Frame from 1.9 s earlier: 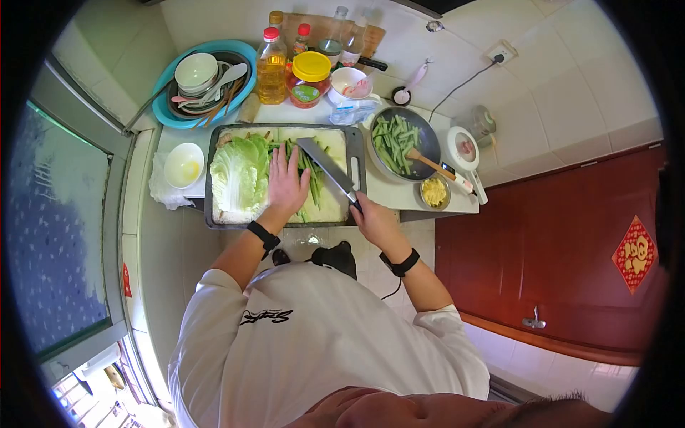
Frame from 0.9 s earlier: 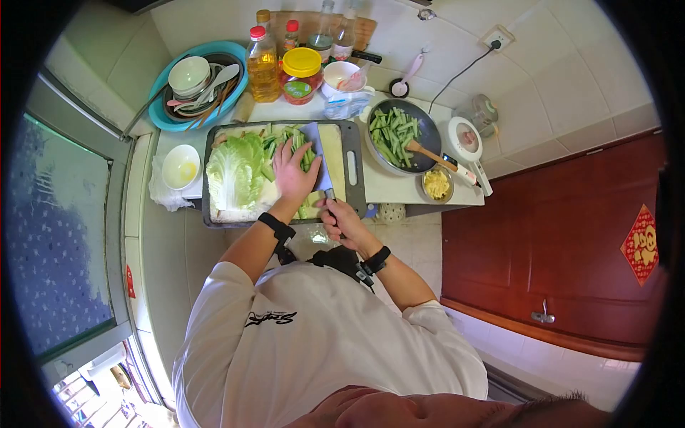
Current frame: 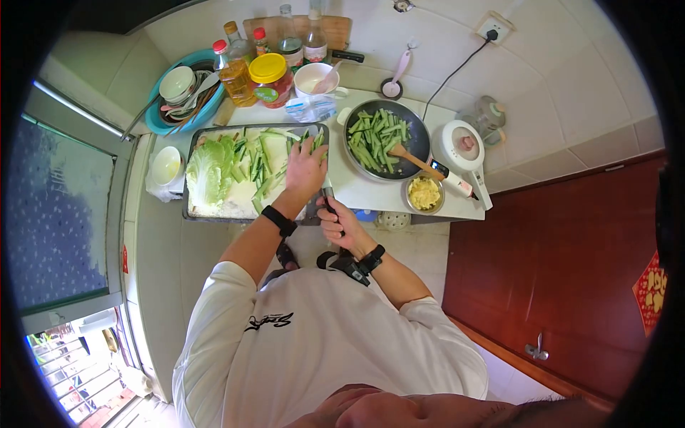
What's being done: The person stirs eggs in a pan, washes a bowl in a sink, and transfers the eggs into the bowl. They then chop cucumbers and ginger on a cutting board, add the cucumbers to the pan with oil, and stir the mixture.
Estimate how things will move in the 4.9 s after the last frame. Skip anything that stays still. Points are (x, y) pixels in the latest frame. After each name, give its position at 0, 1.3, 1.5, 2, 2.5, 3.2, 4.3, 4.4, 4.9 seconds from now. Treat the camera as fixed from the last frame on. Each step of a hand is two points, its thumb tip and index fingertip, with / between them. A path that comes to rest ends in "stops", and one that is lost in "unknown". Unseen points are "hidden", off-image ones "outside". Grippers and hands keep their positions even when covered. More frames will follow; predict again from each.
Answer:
cleaver with black handle: (320, 171) (431, 168) (377, 161) (276, 145) (284, 144) (291, 192) (306, 173) (291, 178) (266, 176)
chopped cucumber sticks: (308, 148) (380, 139) stops
left hand: (323, 160)/(326, 146) (380, 119)/(384, 114) (317, 156)/(315, 141) (217, 176)/(215, 161) (256, 155)/(253, 137) (272, 166)/(269, 161) (271, 167)/(243, 149) (272, 166)/(246, 149) (283, 170)/(274, 158)
right hand: (331, 197)/(322, 204) (427, 209)/(425, 214) (391, 208)/(393, 207) (305, 171)/(311, 157) (317, 170)/(325, 164) (342, 204)/(338, 192) (331, 200)/(325, 211) (313, 207)/(310, 220) (281, 210)/(277, 223)

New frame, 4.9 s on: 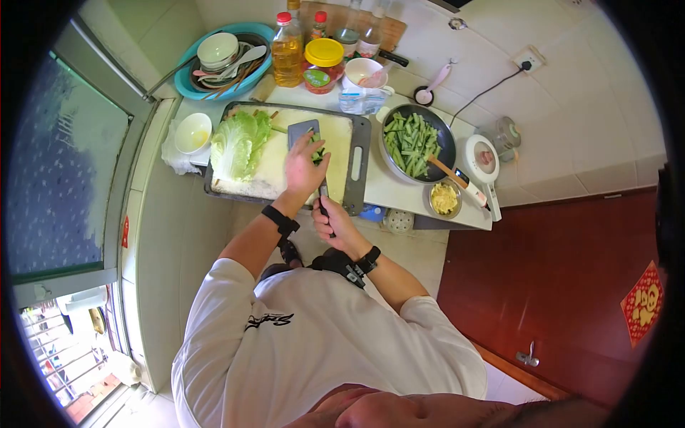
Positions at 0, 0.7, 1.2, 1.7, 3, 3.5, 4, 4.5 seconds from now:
cleaver with black handle: (311, 158) (464, 154) (436, 167) (361, 176) (392, 178) (479, 165) (355, 159) (309, 157)
left hand: (328, 156)/(321, 142) (433, 144)/(432, 135) (295, 141)/(299, 131) (286, 171)/(291, 157) (384, 170)/(393, 151) (424, 147)/(427, 139) (297, 150)/(298, 135) (266, 177)/(263, 165)
right hand: (323, 196)/(317, 208) (462, 176)/(457, 184) (443, 206)/(439, 215) (378, 208)/(373, 219) (400, 207)/(391, 218) (477, 191)/(469, 197) (375, 201)/(380, 198) (328, 201)/(328, 185)

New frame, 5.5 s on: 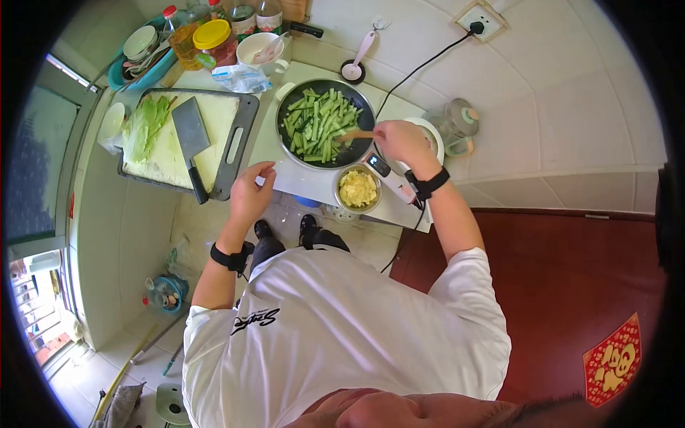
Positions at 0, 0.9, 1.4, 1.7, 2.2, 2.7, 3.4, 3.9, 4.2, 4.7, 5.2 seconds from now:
wooden spatula: (360, 135) (337, 136) (329, 129) (336, 125) (336, 133) (357, 136) (331, 121) (334, 118) (334, 123) (327, 139) (327, 139)
cooking oil bottle with red cap: (184, 41) (184, 41) (184, 41) (184, 41) (184, 41) (184, 41) (181, 36) (180, 40) (168, 41) (164, 102) (273, 188)
left hand: (272, 175)/(271, 163) (201, 178)/(185, 157) (185, 171)/(170, 149) (196, 158)/(181, 138) (193, 150)/(179, 135) (191, 146)/(177, 132) (187, 37)/(166, 29) (189, 33)/(165, 35) (173, 36)/(148, 37) (166, 106)/(135, 86) (286, 207)/(267, 161)
right hand: (377, 139)/(380, 137) (354, 144)/(357, 142) (344, 137)/(347, 135) (349, 137)/(352, 136) (352, 140)/(355, 139) (380, 145)/(381, 145) (349, 137)/(353, 133) (351, 140)/(357, 136) (350, 144)/(355, 140) (347, 136)/(359, 121) (266, 190)/(285, 172)

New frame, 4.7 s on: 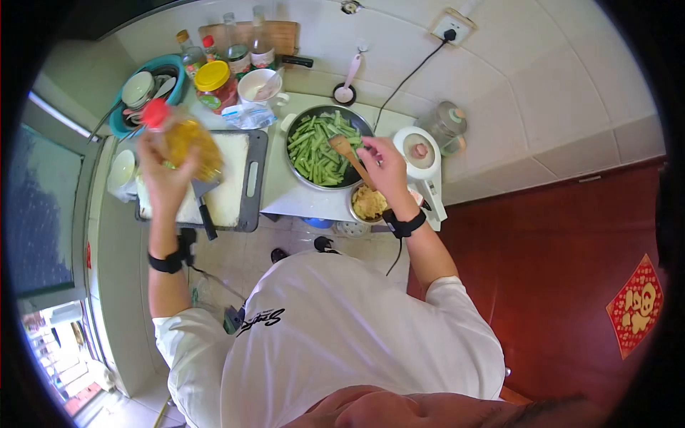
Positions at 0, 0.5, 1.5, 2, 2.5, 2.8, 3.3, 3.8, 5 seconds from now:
wooden spatula: (352, 159) (352, 159) (362, 157) (362, 159) (366, 157) (366, 157) (366, 158) (364, 158) (358, 161)
cooking oil bottle with red cap: (186, 144) (305, 214) (300, 206) (295, 202) (293, 196) (292, 193) (293, 190) (294, 188) (312, 208)
left hand: (192, 147)/(158, 130) (319, 225)/(298, 187) (316, 208)/(295, 183) (310, 201)/(288, 181) (308, 196)/(288, 175) (308, 193)/(288, 173) (308, 190)/(288, 169) (310, 188)/(290, 166) (322, 218)/(302, 185)
right hand: (359, 155)/(366, 141) (308, 211)/(321, 193) (371, 178)/(381, 164) (373, 186)/(375, 175) (379, 179)/(380, 171) (380, 178)/(381, 171) (382, 177)/(382, 170) (382, 176)/(382, 169) (325, 182)/(309, 163)

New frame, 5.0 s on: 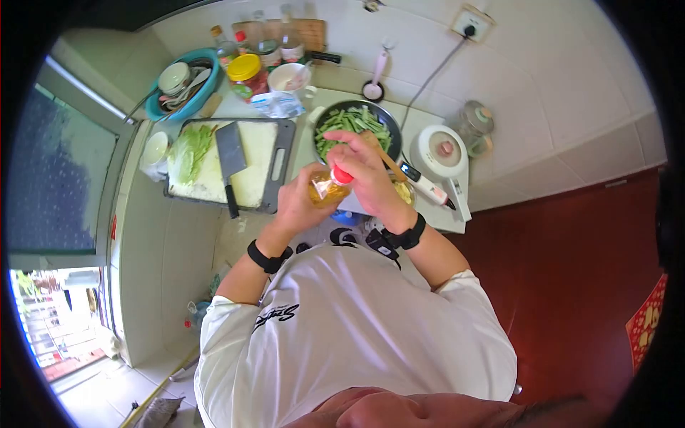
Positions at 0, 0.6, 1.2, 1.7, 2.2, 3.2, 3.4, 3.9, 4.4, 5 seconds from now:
wooden spatula: (385, 157) (385, 157) (381, 153) (379, 157) (363, 137) (361, 132) (372, 147) (360, 134) (405, 156) (382, 139)
cooking oil bottle with red cap: (327, 187) (194, 88) (216, 77) stops
chopped cucumber sticks: (349, 129) (349, 129) (349, 129) (349, 138) (344, 135) (349, 138) (352, 141) (348, 137) (354, 143) (352, 145)
left hand: (338, 200)/(320, 165) (210, 83)/(177, 79) (226, 68)/(197, 68) (222, 156)/(210, 143) (267, 187)/(258, 173) (230, 184)/(219, 173) stops
right hand: (337, 157)/(324, 141) (405, 165)/(408, 159) (400, 179)/(409, 165) (391, 155)/(392, 153) (368, 142)/(368, 139) (367, 141)/(368, 139) (380, 151)/(381, 151) (368, 140)/(371, 144) (412, 156)/(413, 155) (386, 143)/(388, 146)

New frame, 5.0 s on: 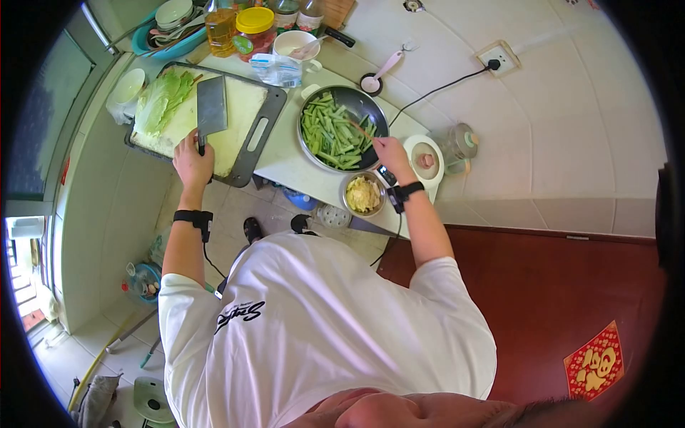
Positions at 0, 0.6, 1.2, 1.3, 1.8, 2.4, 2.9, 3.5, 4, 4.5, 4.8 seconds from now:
wooden spatula: (367, 135) (365, 123) (377, 146) (371, 131) (392, 150) (361, 165) (362, 122) (370, 151) (371, 137) (364, 131) (349, 128)
right hand: (375, 141)/(375, 144) (377, 130)/(377, 129) (387, 151)/(388, 150) (383, 138)/(384, 136) (403, 153)/(406, 151) (372, 169)/(373, 164) (370, 128)/(371, 126) (382, 158)/(383, 157) (383, 145)/(382, 143) (374, 141)/(374, 140) (357, 138)/(357, 136)

